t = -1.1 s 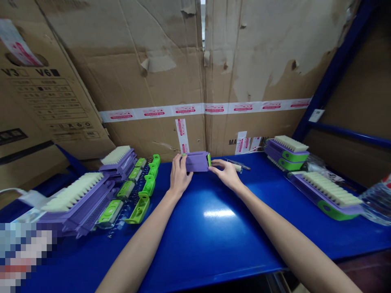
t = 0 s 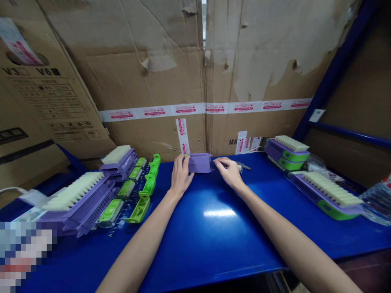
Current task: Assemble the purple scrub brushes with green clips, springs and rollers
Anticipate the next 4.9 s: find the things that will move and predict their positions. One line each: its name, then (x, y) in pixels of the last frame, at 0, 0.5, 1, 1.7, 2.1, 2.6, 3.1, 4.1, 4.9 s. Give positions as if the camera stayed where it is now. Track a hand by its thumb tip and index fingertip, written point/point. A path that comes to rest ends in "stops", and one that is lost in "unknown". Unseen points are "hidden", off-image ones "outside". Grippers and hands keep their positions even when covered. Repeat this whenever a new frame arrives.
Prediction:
cream roller in green holder: (239, 168) (228, 162) (232, 160) (225, 165) (218, 166) stops
right hand: (216, 160)/(212, 163) (227, 163)/(229, 155) (228, 155)/(232, 158) (226, 157)/(224, 148) (220, 158)/(223, 153) (215, 165)/(219, 154) (216, 163)/(221, 148) (217, 164)/(220, 149) (219, 164)/(217, 146)

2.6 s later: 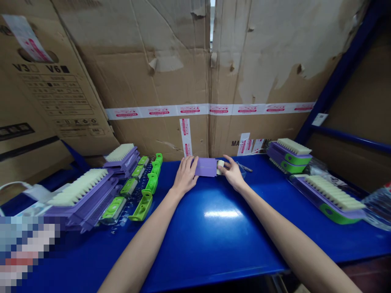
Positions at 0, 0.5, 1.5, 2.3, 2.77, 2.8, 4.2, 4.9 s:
right hand: (217, 165)/(222, 154) (219, 164)/(224, 149) (220, 165)/(222, 150) (221, 165)/(220, 147) (220, 165)/(219, 147) (220, 165)/(219, 147) (217, 157)/(207, 162) (216, 158)/(207, 164)

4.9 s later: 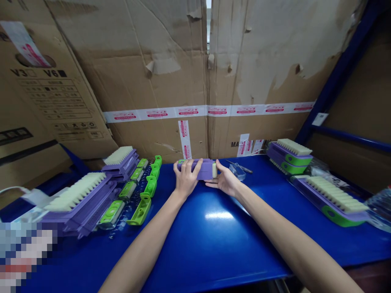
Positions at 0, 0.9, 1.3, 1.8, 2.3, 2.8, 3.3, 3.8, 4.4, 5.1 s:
purple scrub brush with green end: (199, 169) (191, 166) (191, 166) (197, 169) (200, 172) (200, 172) (200, 172) (201, 173) (201, 170) (199, 164)
cream roller in green holder: (214, 170) (205, 161) (204, 161) (211, 167) (215, 172) (215, 172) (215, 173) (215, 173) (215, 170) (211, 160)
clear plastic cap: (238, 172) (234, 169) (216, 170) (223, 169) (218, 172) (216, 172) (216, 172) (216, 172) (215, 170) (213, 163)
left hand: (198, 172)/(202, 159) (191, 169)/(189, 155) (192, 168)/(188, 155) (198, 172)/(196, 157) (206, 179)/(201, 162) (205, 179)/(201, 163) (205, 180)/(201, 163) (206, 180)/(201, 164) (208, 180)/(202, 161) (200, 171)/(196, 161)
right hand: (216, 160)/(206, 166) (229, 174)/(237, 165) (221, 169)/(222, 150) (224, 161)/(229, 152) (218, 165)/(222, 154) (216, 167)/(220, 154) (216, 168)/(219, 155) (215, 168)/(217, 156) (217, 164)/(218, 158) (280, 173)/(283, 161)

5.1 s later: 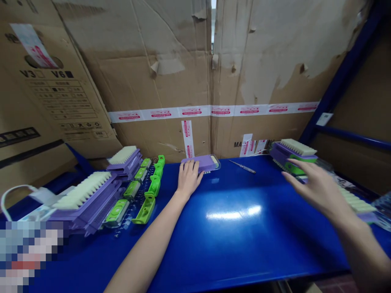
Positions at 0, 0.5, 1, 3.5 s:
purple and green brush with clear cap: (351, 203) (332, 201) (321, 200) hidden

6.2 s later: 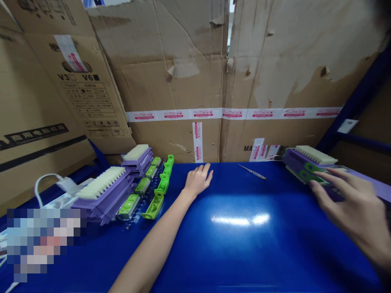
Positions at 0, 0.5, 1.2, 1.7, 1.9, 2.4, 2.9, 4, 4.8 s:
purple brush body with white bristles: (137, 155) (137, 155) (139, 154) (141, 152) (141, 152) (164, 148) (207, 169) (220, 172) (219, 169)
left hand: (211, 171)/(208, 164) (190, 151)/(186, 149) (142, 141)/(129, 139) (150, 155)/(130, 146) (149, 154)/(129, 145) (175, 149)/(160, 139) (210, 175)/(207, 161) (217, 185)/(208, 160) (213, 175)/(206, 164)

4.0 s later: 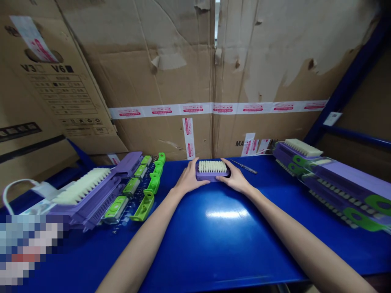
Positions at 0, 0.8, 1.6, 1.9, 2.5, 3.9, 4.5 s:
green U-shaped clip: (143, 208) (143, 208) (143, 208) (143, 208) hidden (222, 172) (227, 173)
left hand: (208, 182)/(199, 157) (205, 173)/(197, 161) (204, 172)/(201, 164) (204, 173)/(202, 165) (171, 186)/(163, 182) (219, 168)/(213, 166) (205, 175)/(204, 166)
right hand: (217, 177)/(220, 158) (219, 173)/(223, 158) (220, 175)/(223, 159) (222, 177)/(222, 159) (224, 168)/(225, 157) (228, 163)/(225, 156) (230, 164)/(227, 165)

